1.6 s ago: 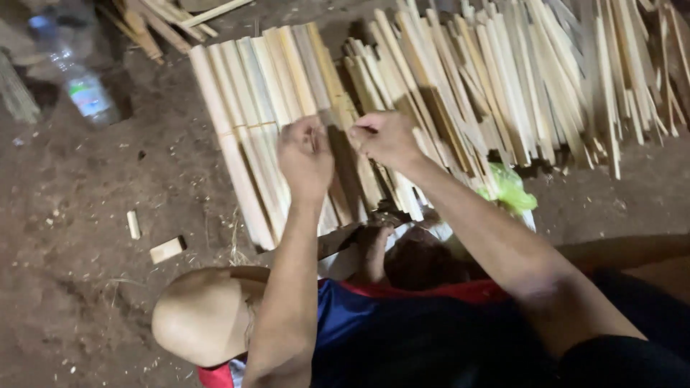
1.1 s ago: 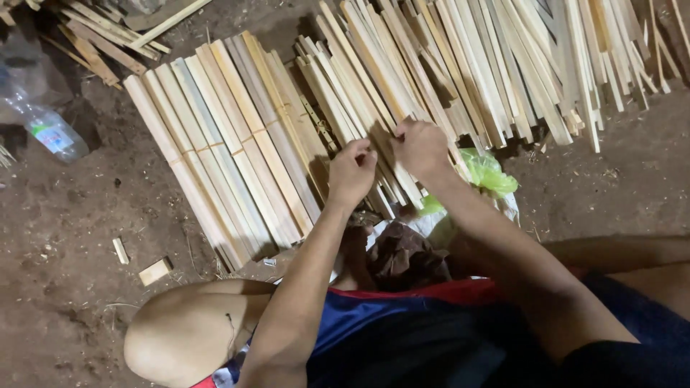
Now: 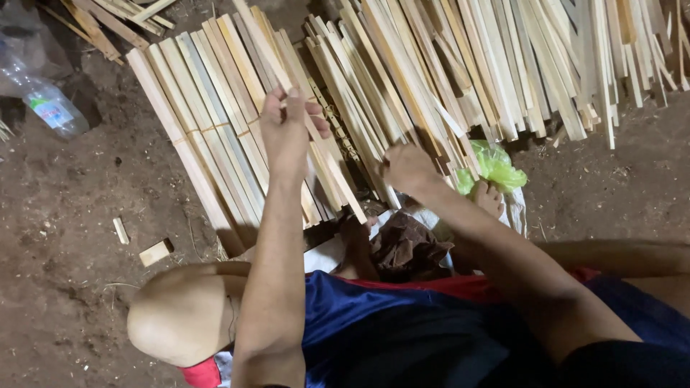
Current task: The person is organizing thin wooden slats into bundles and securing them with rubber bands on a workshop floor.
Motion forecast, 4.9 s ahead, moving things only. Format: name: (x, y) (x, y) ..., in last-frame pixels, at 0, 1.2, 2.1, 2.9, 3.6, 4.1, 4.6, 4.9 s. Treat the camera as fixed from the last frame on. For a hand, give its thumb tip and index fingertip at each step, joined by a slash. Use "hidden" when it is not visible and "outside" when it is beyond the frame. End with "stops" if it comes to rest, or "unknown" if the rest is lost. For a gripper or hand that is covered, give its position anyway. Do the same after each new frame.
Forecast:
bundle of pale wooden slats: (299, 110) (332, 110) (305, 138) (306, 145) (366, 144) (410, 163) (339, 137) (409, 155)
orange rubber band: hidden hidden hidden hidden (393, 114) (484, 53) hidden hidden
left hand: (292, 91)/(293, 87) (330, 113)/(333, 106) (285, 98)/(301, 95) (298, 102)/(312, 105) (387, 125)/(384, 139) (431, 170)/(431, 167) (344, 93)/(354, 125) (433, 154)/(431, 150)
right hand: (389, 170)/(396, 175) (373, 191)/(364, 177) (352, 185)/(356, 190) (347, 140)/(347, 139) (412, 97)/(407, 107) (516, 45)/(482, 44) (425, 104)/(387, 96) outside/(488, 5)

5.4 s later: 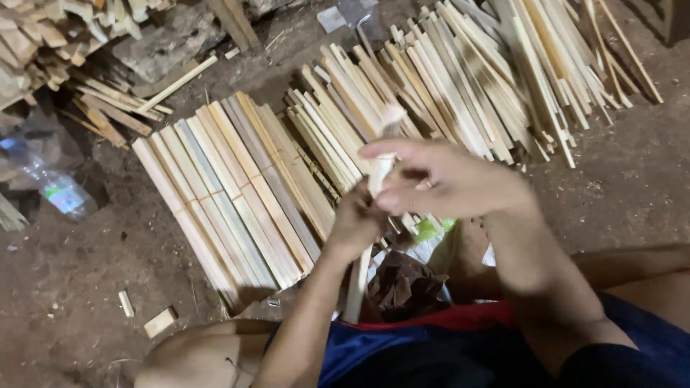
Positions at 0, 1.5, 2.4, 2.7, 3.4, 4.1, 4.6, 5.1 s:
bundle of pale wooden slats: (372, 205) (388, 130) (386, 129) (352, 135) (227, 199) (203, 207) (197, 204) (197, 204)
orange rubber band: hidden (387, 116) (385, 121) (349, 119) (221, 190) (196, 197) stops
left hand: (388, 199)/(387, 186) (379, 192)/(388, 206) (377, 198)/(385, 202) (345, 184)/(358, 183) (192, 236)/(173, 237) (188, 250)/(176, 236) (185, 231)/(158, 227) (318, 182)/(313, 167)
right hand: (393, 190)/(362, 153) (387, 109)/(378, 121) (376, 124)/(369, 128) (347, 156)/(349, 154) (222, 226)/(232, 215) (200, 229)/(197, 223) (208, 227)/(205, 213) (349, 162)/(344, 154)

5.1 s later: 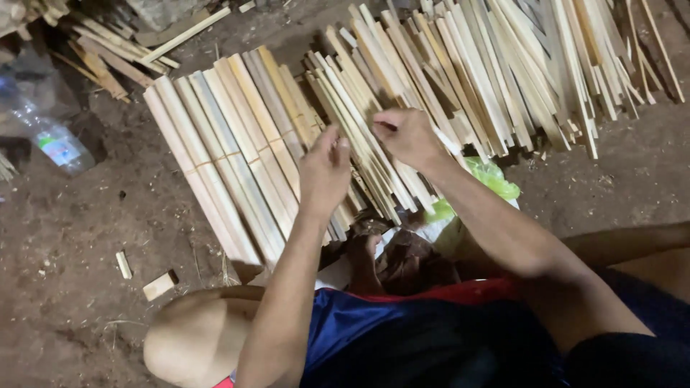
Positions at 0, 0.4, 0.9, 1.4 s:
thin pinkish wooden slats: hidden (422, 109) (423, 108) (339, 116)
left hand: (348, 143)/(341, 128) (394, 150)/(392, 143) (386, 147)/(388, 144) (338, 115)/(332, 111)
right hand: (374, 128)/(370, 119) (424, 123)/(431, 117) (428, 122)/(434, 116) (364, 172)/(371, 159)

